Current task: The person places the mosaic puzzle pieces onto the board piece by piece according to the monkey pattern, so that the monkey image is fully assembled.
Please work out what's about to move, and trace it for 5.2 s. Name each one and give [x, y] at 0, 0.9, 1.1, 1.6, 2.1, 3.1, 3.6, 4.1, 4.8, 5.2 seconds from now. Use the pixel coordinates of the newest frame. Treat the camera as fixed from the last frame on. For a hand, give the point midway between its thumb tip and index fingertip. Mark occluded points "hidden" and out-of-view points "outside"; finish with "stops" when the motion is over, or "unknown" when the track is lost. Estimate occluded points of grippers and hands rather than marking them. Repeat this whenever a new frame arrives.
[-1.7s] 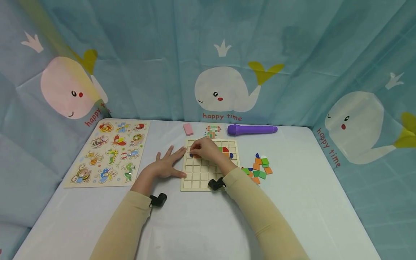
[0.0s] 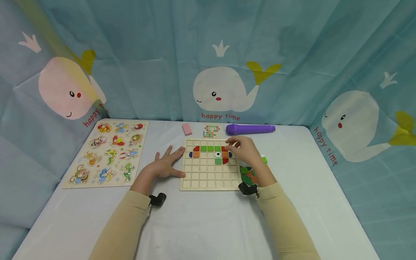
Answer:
white eye tile: hidden [261, 154] [261, 154] [263, 158] [261, 154] [231, 152] [221, 150] [211, 150] [203, 154] [203, 154]
right hand: [221, 146] [255, 155] [256, 156] [260, 159] [258, 155] [226, 152] [216, 150] [207, 150] [200, 154] [201, 154]

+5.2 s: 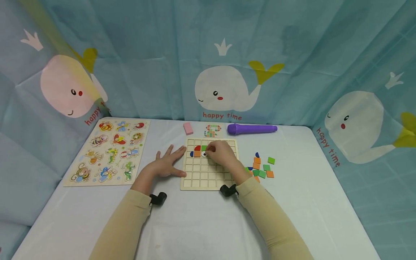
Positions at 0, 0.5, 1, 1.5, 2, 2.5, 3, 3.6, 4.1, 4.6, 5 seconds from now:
light green square tile: [271, 160] [271, 160] [271, 160] [271, 160] [271, 160] [271, 160] [271, 156] [252, 153] [238, 153] [222, 154] [213, 156]
right hand: [202, 153] [214, 150] [229, 149] [242, 151] [258, 152] [269, 159] [268, 158] [251, 152] [236, 153] [220, 154] [210, 157]

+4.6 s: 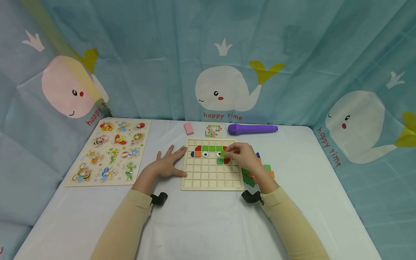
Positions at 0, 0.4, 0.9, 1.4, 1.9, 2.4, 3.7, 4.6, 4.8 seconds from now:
light green square tile: [223, 154] [213, 157] [207, 159] stops
right hand: [221, 154] [210, 157] [204, 158] [200, 160] [211, 158] [225, 157] [241, 170] [241, 168] [240, 166]

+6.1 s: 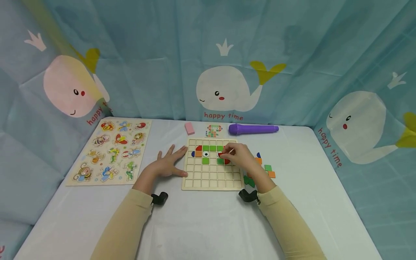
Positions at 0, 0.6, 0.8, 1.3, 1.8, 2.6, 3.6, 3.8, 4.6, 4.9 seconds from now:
red quarter-circle tile: [221, 154] [206, 154] [201, 155] [198, 159] stops
right hand: [218, 156] [203, 154] [197, 156] [193, 160] [194, 161] [222, 156] [253, 159] stops

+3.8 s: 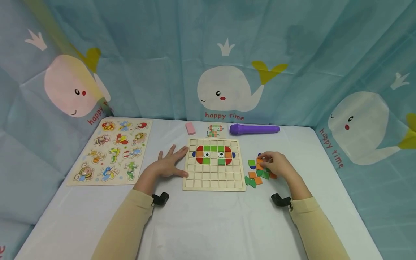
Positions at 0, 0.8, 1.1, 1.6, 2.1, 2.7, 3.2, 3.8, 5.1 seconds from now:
orange square tile: [259, 162] [259, 161] [257, 160] [241, 160] [225, 164] [207, 167] stops
right hand: [255, 161] [256, 161] [253, 161] [237, 162] [221, 163] [202, 166] [201, 168] [218, 165] [253, 166]

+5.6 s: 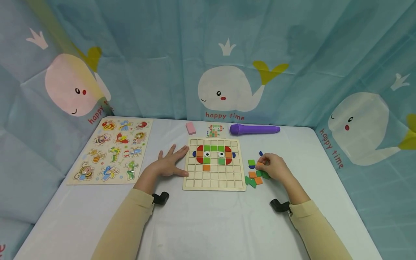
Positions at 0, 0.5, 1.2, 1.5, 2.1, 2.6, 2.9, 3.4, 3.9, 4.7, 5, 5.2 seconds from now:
orange square tile: [259, 165] [257, 162] [234, 162] [224, 165] [214, 167] stops
right hand: [255, 166] [254, 165] [231, 161] [220, 165] [210, 167] [211, 169] [222, 167] [238, 167] [247, 171] stops

